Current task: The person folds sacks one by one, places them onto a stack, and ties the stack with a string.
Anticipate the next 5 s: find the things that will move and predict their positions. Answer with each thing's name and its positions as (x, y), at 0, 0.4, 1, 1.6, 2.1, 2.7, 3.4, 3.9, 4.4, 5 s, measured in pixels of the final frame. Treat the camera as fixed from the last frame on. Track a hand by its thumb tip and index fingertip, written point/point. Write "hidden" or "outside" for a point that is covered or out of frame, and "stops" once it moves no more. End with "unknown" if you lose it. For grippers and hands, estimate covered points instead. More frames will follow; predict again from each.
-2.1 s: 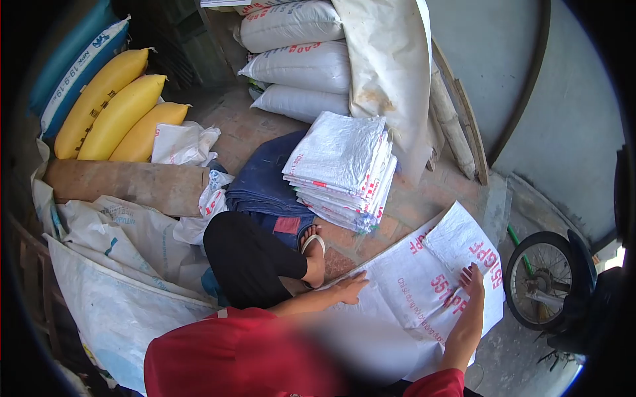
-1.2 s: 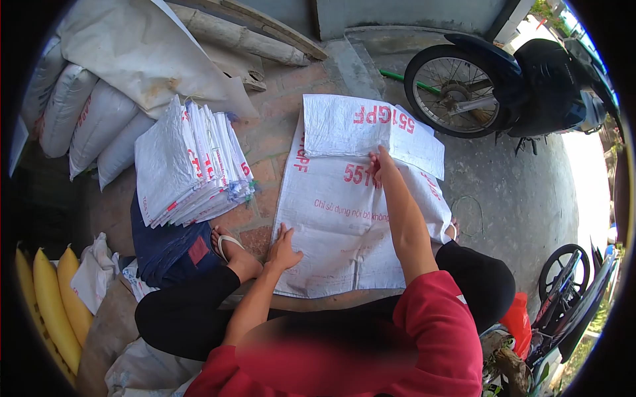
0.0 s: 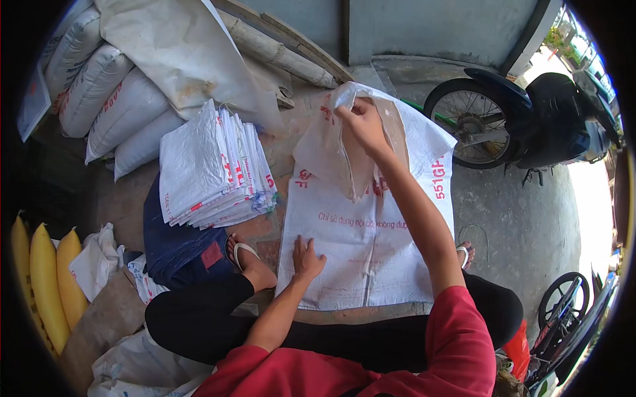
white woven sack with red 551GPF print: (366, 203) (366, 192) (370, 219) (370, 216) (364, 214) (372, 216) (371, 221) (356, 218) (338, 212) (341, 210)
left hand: (323, 256)/(311, 239) (324, 253)/(313, 238) (295, 242)/(283, 235) (291, 236)/(279, 234) (288, 230)/(280, 227) (376, 285)/(376, 262) (371, 300)/(379, 281) (367, 280)/(373, 268) (285, 227)/(286, 230) (314, 234)/(308, 232)
right hand: (340, 110)/(340, 111) (374, 89)/(370, 78) (436, 247)/(447, 251) (444, 234)/(447, 239) (419, 214)/(422, 198) (439, 225)/(447, 212) (440, 246)/(441, 234) (351, 252)/(353, 241) (339, 228)/(343, 226) (372, 222)/(384, 218)

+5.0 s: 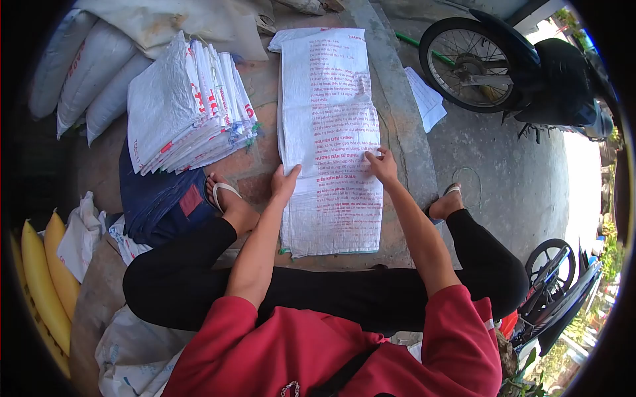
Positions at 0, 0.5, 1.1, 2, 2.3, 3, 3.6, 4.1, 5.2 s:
white woven sack with red 551GPF print: (330, 139) (365, 137) (362, 150) (381, 144) (368, 142) (344, 144) (345, 143) (341, 149) (337, 132)
left hand: (300, 166)/(293, 165) (395, 211)/(394, 201) (309, 152)/(311, 154) (347, 103)/(345, 107) (304, 71)/(305, 75) (249, 41)/(238, 37) (263, 34)/(268, 41) (283, 106)/(279, 101) (220, 24)/(240, 28)
right hand: (365, 153)/(378, 149) (344, 172)/(345, 138) (388, 166)/(381, 160) (404, 174)/(392, 176) (398, 171)/(390, 170) (341, 196)/(329, 180) (359, 178)/(350, 165) (373, 166)/(366, 172) (336, 198)/(328, 177)

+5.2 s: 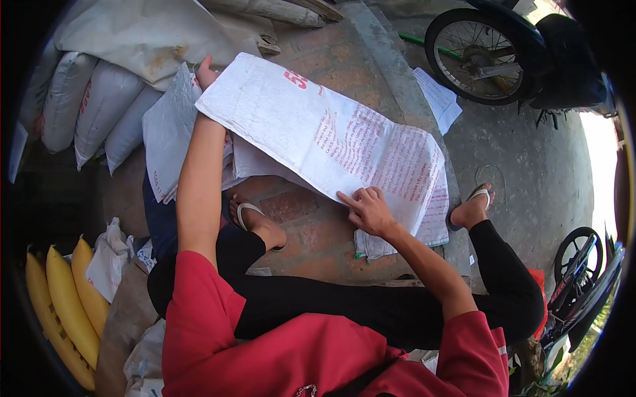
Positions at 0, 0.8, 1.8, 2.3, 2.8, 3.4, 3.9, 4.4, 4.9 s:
white woven sack with red 551GPF print: (348, 149) (354, 162) (392, 163) (404, 130) (357, 30) (458, 115) (445, 155) (445, 158) (445, 146)
left hand: (217, 55)/(239, 55) (263, 128)/(251, 108) (306, 111)/(299, 107) (311, 99)/(338, 86) (335, 121)/(350, 119) (309, 135)/(312, 134) (305, 139)/(303, 137) (343, 143)/(318, 130) (421, 166)/(423, 148)
right hand: (355, 213)/(345, 193) (373, 205)/(374, 195) (319, 180)/(347, 126) outside unknown

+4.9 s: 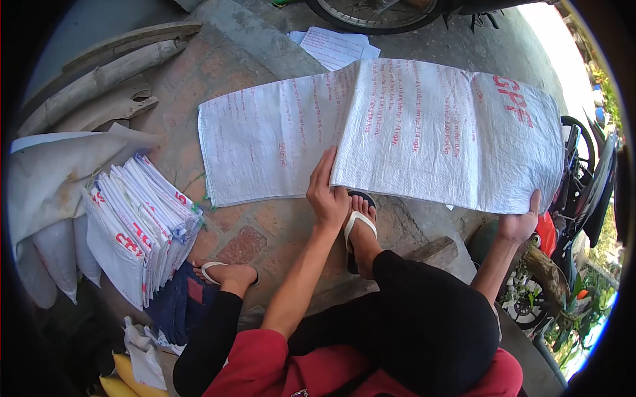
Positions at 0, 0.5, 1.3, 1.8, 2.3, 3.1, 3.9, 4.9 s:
white woven sack with red 551GPF print: (363, 129) (287, 106) (172, 24) (174, 37) (279, 152) (271, 157) (273, 155) (278, 181)
left hand: (340, 172)/(332, 150) (307, 202)/(282, 164) (50, 294)/(37, 199) (158, 183)/(142, 153) (239, 181)/(239, 178) (246, 216)/(236, 193) (239, 198)/(243, 183) (238, 208)/(240, 197)
right hand: (534, 190)/(526, 171) (470, 159)/(476, 145) unknown

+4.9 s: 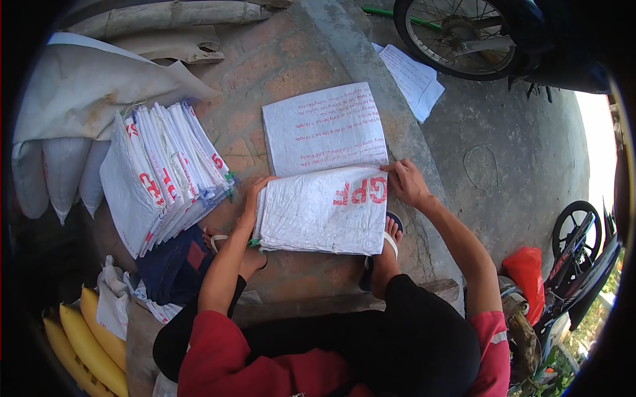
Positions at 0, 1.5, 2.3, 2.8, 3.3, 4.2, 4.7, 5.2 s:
white woven sack with red 551GPF print: (324, 179) (332, 139) (330, 142) (354, 176) hidden (116, 211) (103, 247) (103, 247)
left hand: (273, 191)/(279, 181) (284, 168)/(265, 163) (318, 176)/(319, 177) (321, 169)/(317, 152) unknown
right hand: (389, 176)/(387, 169) (380, 164)/(391, 166) (366, 180)/(370, 183) (409, 165)/(391, 178) (219, 31)/(248, 27) (138, 201)/(146, 179) (518, 182)/(523, 160) (446, 361)/(447, 358)

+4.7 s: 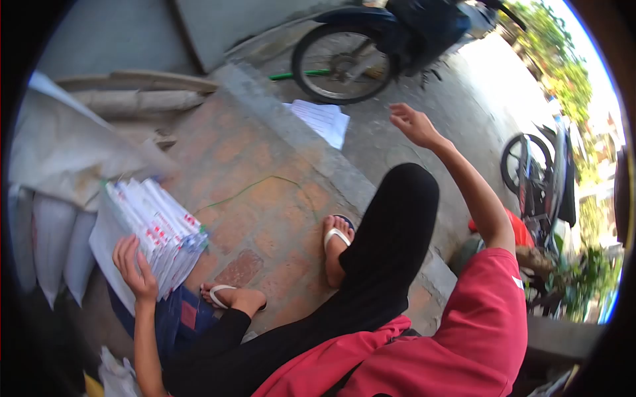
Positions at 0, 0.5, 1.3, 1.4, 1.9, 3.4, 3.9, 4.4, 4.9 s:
stained white woven sack with frayed edge: hidden (486, 332) (488, 307) (496, 263) (346, 26) (274, 202) (275, 203) (250, 160) (280, 207)
left hand: (139, 254)/(136, 241) (274, 231)/(284, 226) (286, 218)/(295, 215) (282, 221)/(291, 217) (238, 246)/(246, 236) (238, 233)/(243, 234) (233, 218)/(233, 214) (187, 184)/(188, 183) (238, 235)/(244, 242)
right hand: (395, 126)/(395, 115) (463, 315)/(464, 313) (507, 289)/(506, 291) (524, 255)/(523, 256) (412, 51)/(401, 47) (319, 220)/(314, 224) (313, 177)/(313, 178) (308, 128)/(312, 122) (325, 187)/(329, 195)

